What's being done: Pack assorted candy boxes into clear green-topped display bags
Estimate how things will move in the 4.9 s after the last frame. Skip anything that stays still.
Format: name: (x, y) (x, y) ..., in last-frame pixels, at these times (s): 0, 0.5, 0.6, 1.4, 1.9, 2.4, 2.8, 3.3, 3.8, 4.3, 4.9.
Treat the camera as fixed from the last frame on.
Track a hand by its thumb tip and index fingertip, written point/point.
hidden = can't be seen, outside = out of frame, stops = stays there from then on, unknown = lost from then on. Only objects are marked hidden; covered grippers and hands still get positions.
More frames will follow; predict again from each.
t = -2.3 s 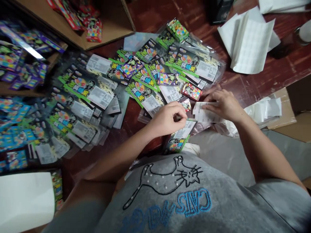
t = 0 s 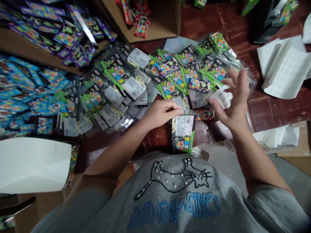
green-topped display bag: (183, 133) (179, 133) (179, 133) (180, 136) (178, 140) (169, 128) (163, 141) (160, 145) (159, 146) (159, 146) (114, 142)
white sticker sheet: (222, 98) (238, 98) stops
left hand: (184, 112)/(181, 114) (177, 120)/(179, 116) (176, 118)/(177, 116) (178, 118)/(179, 120) (178, 126)/(175, 122) (157, 145)/(152, 133) (157, 137)/(154, 125) (152, 131)/(152, 130) (152, 138)/(150, 132) (151, 135)/(151, 134) (97, 126)/(93, 124)
right hand: (207, 104)/(236, 69) (187, 116)/(208, 79) (186, 118)/(204, 86) (180, 120)/(179, 88) (180, 127)/(178, 101) (181, 125)/(196, 105) (171, 132)/(174, 111) (163, 134)/(169, 105) (165, 135)/(168, 106) (156, 132)/(153, 128) (158, 80)/(151, 75)

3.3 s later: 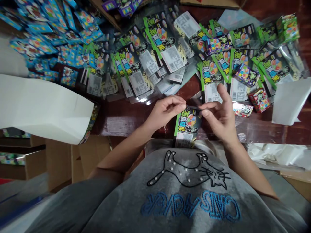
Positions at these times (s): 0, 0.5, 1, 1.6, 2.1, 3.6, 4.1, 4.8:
green-topped display bag: (188, 127) (188, 127) (186, 128) (135, 112) (124, 109) stops
green-topped display bag: (165, 45) (165, 45) (165, 45) (165, 45) hidden (177, 105) (187, 99) (176, 104)
left hand: (187, 109)/(184, 109) (187, 116)/(185, 109) (185, 113)/(184, 112) (127, 90)/(121, 86) (122, 3)/(131, 19) (187, 107)/(186, 106) (189, 99)/(184, 96) (171, 106)/(170, 111)
right hand: (201, 115)/(219, 84) (204, 115)/(220, 83) (193, 111)/(191, 106) (204, 56)/(195, 49) unknown

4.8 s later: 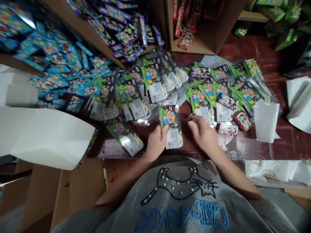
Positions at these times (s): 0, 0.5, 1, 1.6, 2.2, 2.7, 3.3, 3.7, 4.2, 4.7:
green-topped display bag: (171, 126) (166, 123) (166, 123) (166, 123) (166, 123) (166, 123) (166, 123) (172, 142) (172, 144) (176, 143)
blue candy box: hidden hidden hidden (186, 138) (196, 133) (192, 140) (198, 143) (196, 142) (206, 134) (200, 144)
purple candy box: (228, 102) (217, 122) (205, 142) (205, 142) (205, 142) (205, 142) (205, 142) hidden hidden hidden
red candy box: (227, 129) (227, 129) (227, 129) (220, 144) (216, 145) (218, 143) (218, 143) hidden hidden hidden
green candy box: (252, 67) (252, 67) (252, 67) (252, 67) (252, 67) (264, 52) (234, 147) (233, 144) (239, 144) (233, 144)
left hand: (166, 127)/(165, 131) (93, 89)/(89, 78) unknown

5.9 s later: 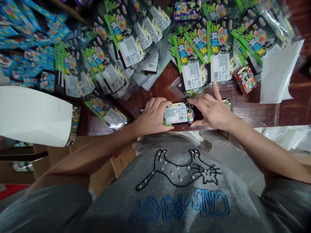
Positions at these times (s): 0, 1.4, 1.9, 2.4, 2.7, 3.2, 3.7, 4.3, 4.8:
green-topped display bag: (166, 114) (171, 114) (170, 109) (185, 94) (175, 106) (169, 99) (179, 98) (185, 106) (196, 97)
white sticker sheet: (279, 73) (279, 73) (279, 73) (279, 73) (279, 73) (279, 73) (279, 73) (282, 74) (239, 100)
green candy box: (226, 105) (202, 113) (204, 93) (200, 74) hidden hidden hidden hidden hidden
left hand: (170, 126)/(171, 104) (175, 125)/(176, 103) (174, 120)/(172, 95) (184, 103)/(173, 73) (176, 104)/(178, 81) (166, 82)/(170, 78) (179, 82)/(175, 85) (187, 86)/(188, 75) (233, 89)/(238, 79)
right hand: (191, 126)/(187, 98) (204, 123)/(197, 105) (206, 107)/(205, 79) (200, 98)/(204, 70) (193, 99)/(188, 85) (187, 91)/(187, 87) (189, 83)/(190, 87) (276, 89)/(292, 85) (294, 90)/(284, 74)

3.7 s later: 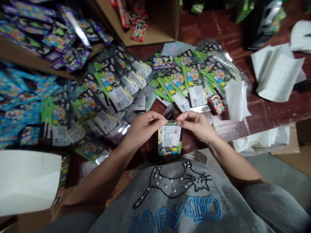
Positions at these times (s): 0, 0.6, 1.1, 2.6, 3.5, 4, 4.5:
green-topped display bag: (170, 138) (176, 138) (183, 144) (183, 144) (152, 162) (149, 166) (135, 136)
white sticker sheet: (237, 100) (241, 100) (218, 128) (215, 129) (202, 138) stops
left hand: (167, 121)/(165, 122) (174, 118)/(173, 110) (209, 121)/(211, 112) (209, 117)/(201, 121) (154, 135)/(159, 134) (158, 141)/(155, 138) unknown
right hand: (175, 123)/(177, 122) (239, 112)/(248, 107) (246, 121)/(239, 106) (237, 121)/(235, 120) (159, 142)/(146, 117) (160, 139)/(147, 118) (164, 132)/(179, 105)

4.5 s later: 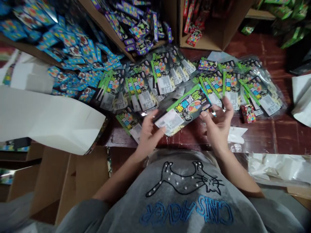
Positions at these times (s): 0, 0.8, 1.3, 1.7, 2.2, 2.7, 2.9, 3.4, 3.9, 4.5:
green-topped display bag: (183, 111) (177, 134) (183, 136) (182, 139) (165, 136) (121, 126) (108, 123) (108, 127) stops
green-topped display bag: (163, 74) (163, 74) (163, 74) (163, 74) (163, 74) (163, 74) (163, 73) (158, 114) (165, 125) (162, 111)
right hand: (203, 116)/(224, 97) (191, 121)/(205, 95) (192, 119)/(204, 91) (195, 126)/(195, 120) (175, 120)/(173, 117) (123, 104)/(121, 99) (163, 101)/(159, 82) (160, 129)/(156, 107) (171, 120)/(176, 119) (171, 108)/(173, 109)

